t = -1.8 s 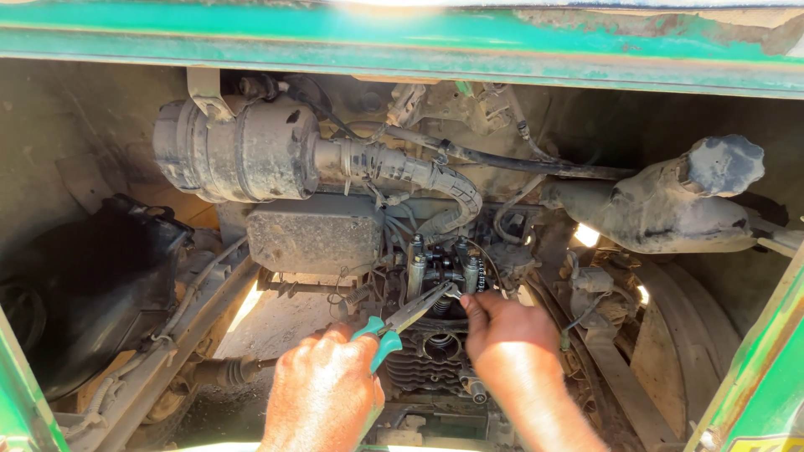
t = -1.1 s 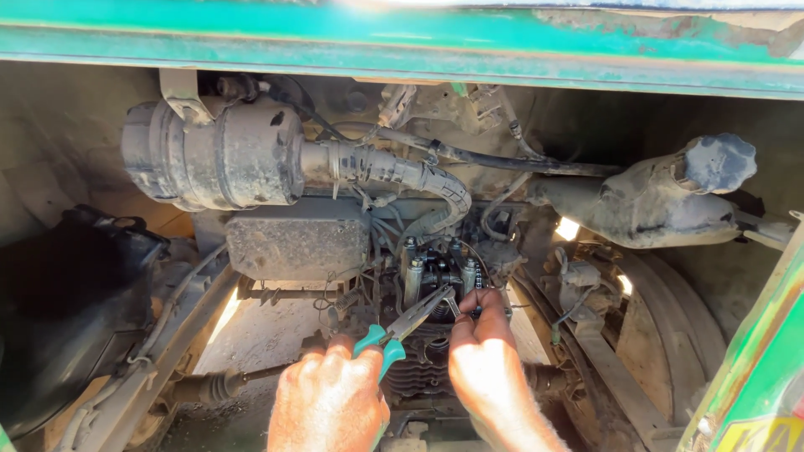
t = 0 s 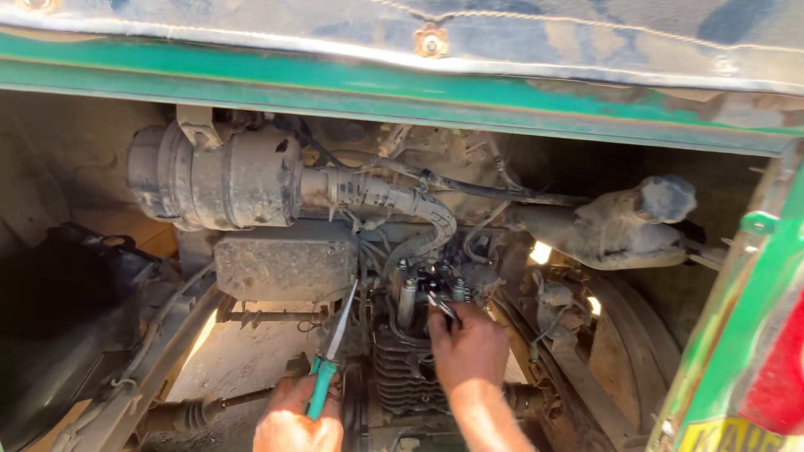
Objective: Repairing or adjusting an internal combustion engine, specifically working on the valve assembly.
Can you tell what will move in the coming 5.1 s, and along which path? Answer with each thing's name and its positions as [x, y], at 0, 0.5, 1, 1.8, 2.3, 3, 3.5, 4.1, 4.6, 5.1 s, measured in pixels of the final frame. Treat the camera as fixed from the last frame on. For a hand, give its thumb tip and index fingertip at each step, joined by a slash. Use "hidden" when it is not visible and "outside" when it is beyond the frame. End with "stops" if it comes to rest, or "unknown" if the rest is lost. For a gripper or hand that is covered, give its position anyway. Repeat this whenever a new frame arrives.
needle-nose pliers with teal handles: [329, 357] [333, 356] [336, 358] [340, 359] [370, 360] [371, 324] [379, 309] [380, 312] [394, 330] [374, 332]
small silver spanner: [445, 309] [436, 325] [438, 327] [443, 328] [456, 322] [467, 314] [471, 316] [469, 316] [467, 315] [462, 313]
left hand: [332, 389]/[329, 373] [336, 386]/[332, 371] [338, 389]/[337, 369] [339, 392]/[337, 369] [338, 405]/[359, 368] [331, 362]/[357, 334] [334, 340]/[364, 313] [338, 343]/[363, 316] [373, 365]/[368, 315] [330, 358]/[337, 339]
right hand: [428, 310]/[440, 310] [426, 316]/[432, 312] [428, 310]/[438, 315] [428, 307]/[439, 310] [453, 323]/[447, 304] [467, 320]/[461, 300] [465, 321]/[459, 301] [464, 320]/[458, 300] [464, 319]/[458, 302] [444, 320]/[448, 302]

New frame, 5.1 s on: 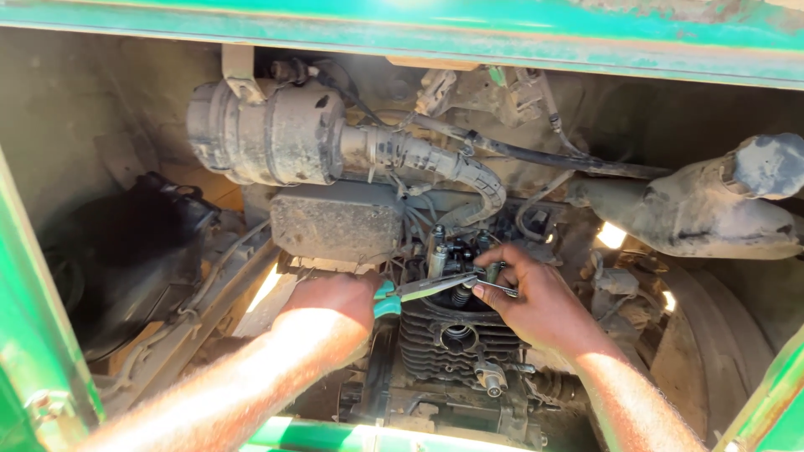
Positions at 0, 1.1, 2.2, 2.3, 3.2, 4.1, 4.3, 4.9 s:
needle-nose pliers with teal handles: [401, 294] [396, 295] [342, 287] [345, 302] [364, 323] [368, 330] [366, 325] [375, 316]
small silver spanner: [494, 286] [471, 292] [497, 293] [474, 288] [485, 278] [461, 270] [462, 272] [473, 284]
left hand: [355, 311]/[366, 296] [354, 308]/[359, 297] [347, 315]/[337, 297] [352, 324]/[341, 311] [362, 348]/[354, 316] [354, 359]/[344, 322] [351, 358]/[341, 324] [374, 340]/[365, 332]
right hand: [473, 291]/[481, 274] [464, 294]/[501, 307] [475, 288]/[494, 279] [457, 281]/[483, 278] [469, 287]/[486, 271] [439, 270]/[481, 295] [443, 274]/[485, 298] [444, 279]/[483, 301]

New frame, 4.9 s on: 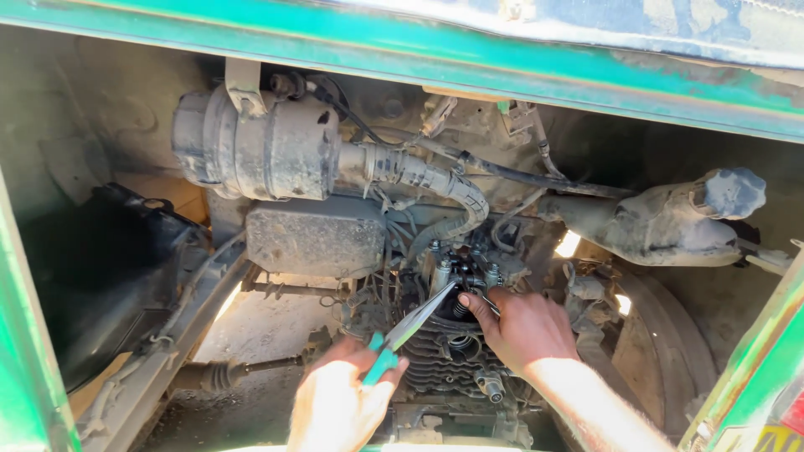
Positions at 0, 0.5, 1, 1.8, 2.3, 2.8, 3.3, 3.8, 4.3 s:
needle-nose pliers with teal handles: [392, 343] [420, 305] [428, 293] [423, 298] [418, 297] [416, 294] [416, 296] [399, 275] [337, 325]
small silver spanner: [487, 303] [522, 347] [523, 373] [479, 300] [483, 307] [475, 296] [469, 297] [527, 291] [480, 280]
left hand: [395, 368]/[382, 360] [387, 338]/[399, 327] [398, 329]/[394, 321] [390, 323]/[392, 292] [387, 309]/[381, 307] [382, 314]/[380, 304] [382, 328]/[378, 317] [374, 328]/[371, 294] [343, 364]/[333, 339]
right hand: [461, 300]/[496, 318] [496, 337]/[517, 365] [501, 366]/[524, 395] [479, 305]/[464, 310] [472, 293]/[472, 320] [458, 334]/[486, 316] [457, 342]/[478, 321] [508, 290]/[497, 305] [463, 276]/[478, 302]

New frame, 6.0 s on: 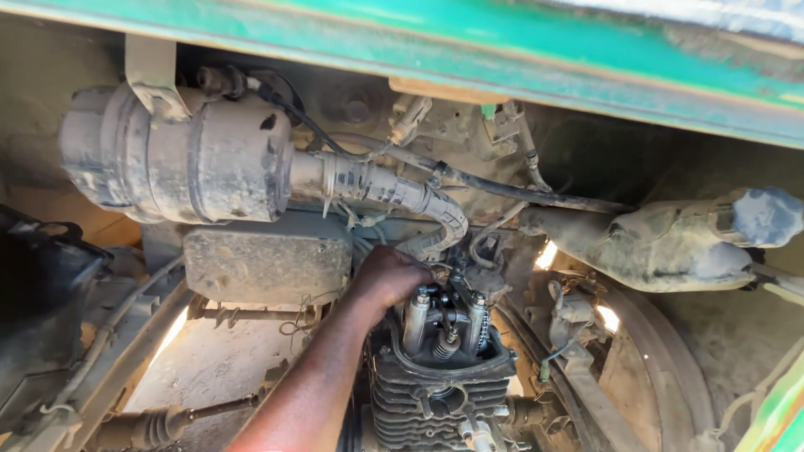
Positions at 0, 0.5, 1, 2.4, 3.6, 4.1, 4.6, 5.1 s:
small silver spanner: hidden hidden hidden [442, 238] [426, 239] [432, 237] [430, 237] [427, 245]
left hand: [432, 276]/[429, 273] [432, 271]/[427, 270] [436, 268]/[435, 263] [418, 251]/[421, 252] [409, 245]/[404, 237] stops

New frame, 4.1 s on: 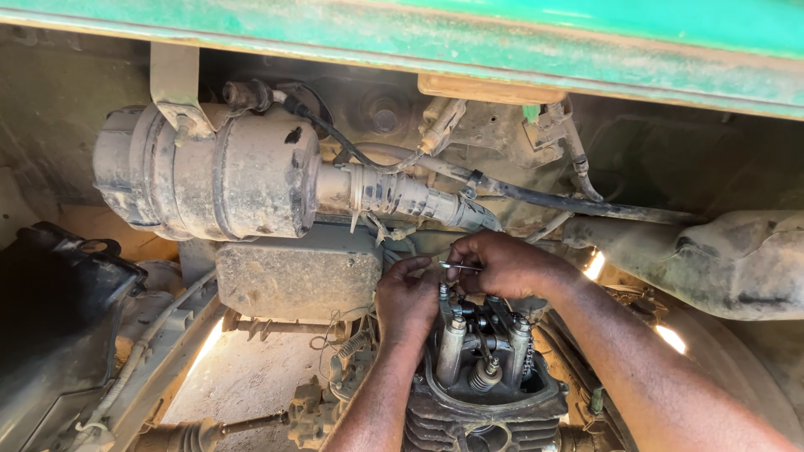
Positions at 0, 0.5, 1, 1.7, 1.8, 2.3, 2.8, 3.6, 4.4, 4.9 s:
small silver spanner: [461, 266] [459, 266] [454, 274] [451, 260] [472, 245] [575, 338] [561, 348] [552, 351] [546, 347] [545, 346]
left hand: [433, 278]/[428, 263] [433, 277]/[424, 262] [434, 281]/[426, 263] [443, 301]/[451, 279] [445, 304]/[455, 282] [457, 316]/[461, 295] [460, 308]/[450, 291] [441, 321]/[461, 289] [457, 318]/[466, 301] [458, 320]/[466, 293]
right hand: [459, 293]/[451, 277] [456, 288]/[452, 268] [457, 297]/[451, 276] [461, 287]/[459, 267] [468, 273]/[472, 259] [542, 335]/[558, 334] [535, 343]/[555, 336] [536, 350]/[552, 337] [529, 354]/[541, 339] [529, 348]/[537, 335]

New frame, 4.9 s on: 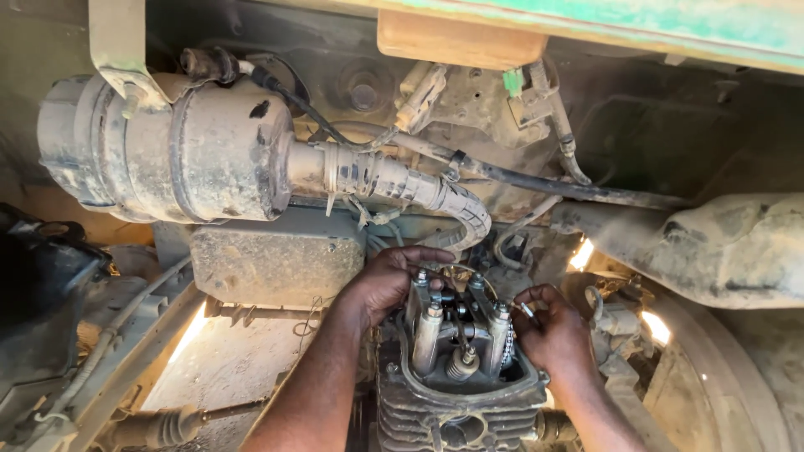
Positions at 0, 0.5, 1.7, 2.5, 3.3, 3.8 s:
small silver spanner: [528, 311] [458, 258] [435, 259] [440, 260] [446, 258] [461, 261]
left hand: [442, 288]/[450, 261] [434, 297]/[444, 248] [427, 291]/[430, 238] [422, 296]/[429, 234] [442, 292]/[437, 234] [441, 292]/[445, 238]
right hand: [512, 314]/[519, 301] [451, 268]/[458, 269] [440, 286]/[434, 270] [447, 282]/[442, 276] [446, 285]/[446, 273] [453, 279]/[459, 271]

